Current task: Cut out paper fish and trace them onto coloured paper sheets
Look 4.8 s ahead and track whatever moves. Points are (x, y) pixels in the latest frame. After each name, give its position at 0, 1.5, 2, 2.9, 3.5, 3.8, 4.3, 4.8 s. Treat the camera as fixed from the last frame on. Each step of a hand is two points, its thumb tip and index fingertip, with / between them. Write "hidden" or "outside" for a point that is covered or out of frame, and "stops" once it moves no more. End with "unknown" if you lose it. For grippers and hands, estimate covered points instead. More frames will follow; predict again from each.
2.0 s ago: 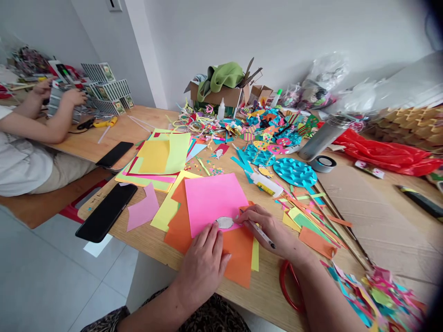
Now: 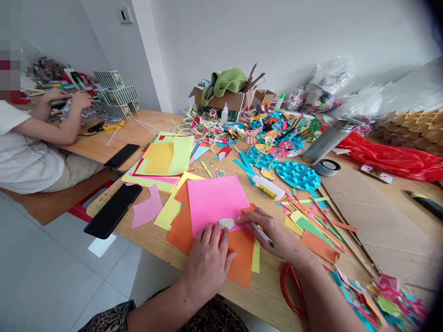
white pen with black tip: (258, 230) (257, 227) (239, 199) (227, 207) (226, 207) (228, 205) stops
left hand: (232, 251)/(229, 230) (250, 249)/(237, 227) (253, 249)/(238, 228) (252, 248)/(241, 228) (252, 247)/(240, 228) stops
right hand: (249, 225)/(237, 223) (246, 221)/(238, 223) (225, 203)/(224, 211) (217, 212)/(218, 219) (218, 210)/(219, 219) (219, 209)/(221, 217) (222, 207)/(224, 215) (225, 206)/(227, 214)

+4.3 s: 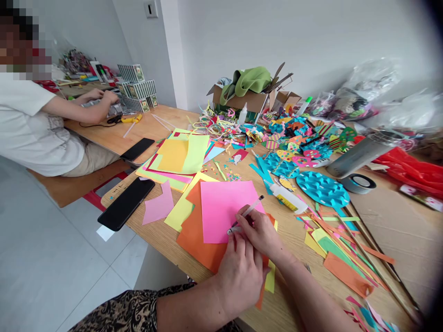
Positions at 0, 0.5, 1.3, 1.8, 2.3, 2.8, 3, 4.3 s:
white pen with black tip: (246, 213) (248, 213) (248, 213) (249, 212) (250, 212) (252, 212) (252, 212) (263, 218)
right hand: (237, 215)/(239, 224) (240, 214)/(242, 223) (242, 213)/(243, 223) (242, 214)/(243, 223) (243, 214)/(245, 223) (244, 213)/(246, 221) (244, 213)/(246, 221) (251, 218)/(249, 227)

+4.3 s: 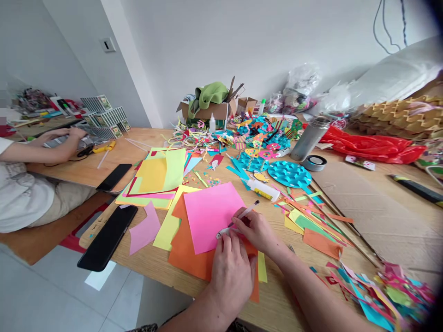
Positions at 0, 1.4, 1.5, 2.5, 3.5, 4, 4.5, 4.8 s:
white pen with black tip: (243, 215) (249, 211) (249, 211) (250, 210) (252, 209) stops
left hand: (251, 254)/(239, 234) (249, 247)/(243, 240) stops
right hand: (233, 217)/(234, 227) (242, 218)/(242, 225) (242, 217)/(242, 224) (244, 215)/(244, 222) (246, 212)/(245, 218) stops

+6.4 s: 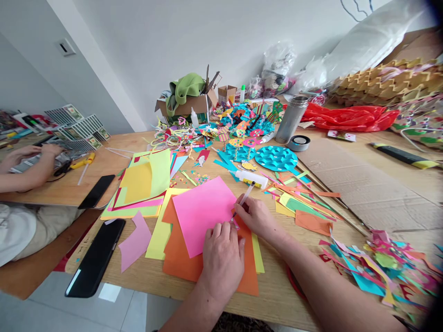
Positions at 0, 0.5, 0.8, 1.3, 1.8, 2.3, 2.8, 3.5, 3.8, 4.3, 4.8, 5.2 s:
white pen with black tip: (243, 200) (243, 201) (243, 201) (242, 205) (243, 209) stops
right hand: (237, 205)/(237, 211) (237, 205)/(237, 212) (237, 206)/(237, 212) (237, 210)/(238, 215) (237, 211)/(239, 217) (236, 214)/(239, 220) (236, 215)/(237, 221) (234, 213)/(237, 219) (235, 214)/(238, 220) (236, 213)/(238, 219) (238, 214)/(241, 220) (239, 217)/(242, 221)

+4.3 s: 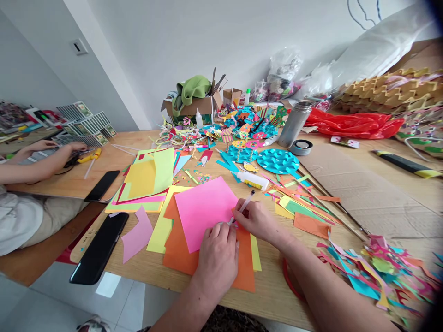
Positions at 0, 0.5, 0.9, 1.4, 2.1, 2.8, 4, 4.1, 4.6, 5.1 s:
white pen with black tip: (242, 208) (243, 208) (244, 210) (245, 211) (245, 211) (244, 211) (218, 211) stops
left hand: (234, 242)/(236, 228) (235, 241)/(236, 228) (235, 242)/(236, 229) (235, 241)/(237, 231) (236, 241)/(237, 231) (235, 241)/(237, 231) (249, 249)/(235, 229) (248, 249)/(237, 229) stops
right hand: (236, 212)/(238, 218) (238, 213)/(240, 219) (239, 216)/(242, 220) (241, 217)/(243, 220) (242, 218)/(244, 221) (241, 218)/(244, 221) (209, 218)/(211, 222) (207, 219)/(209, 223) (211, 222)/(211, 225) (210, 221)/(212, 225)

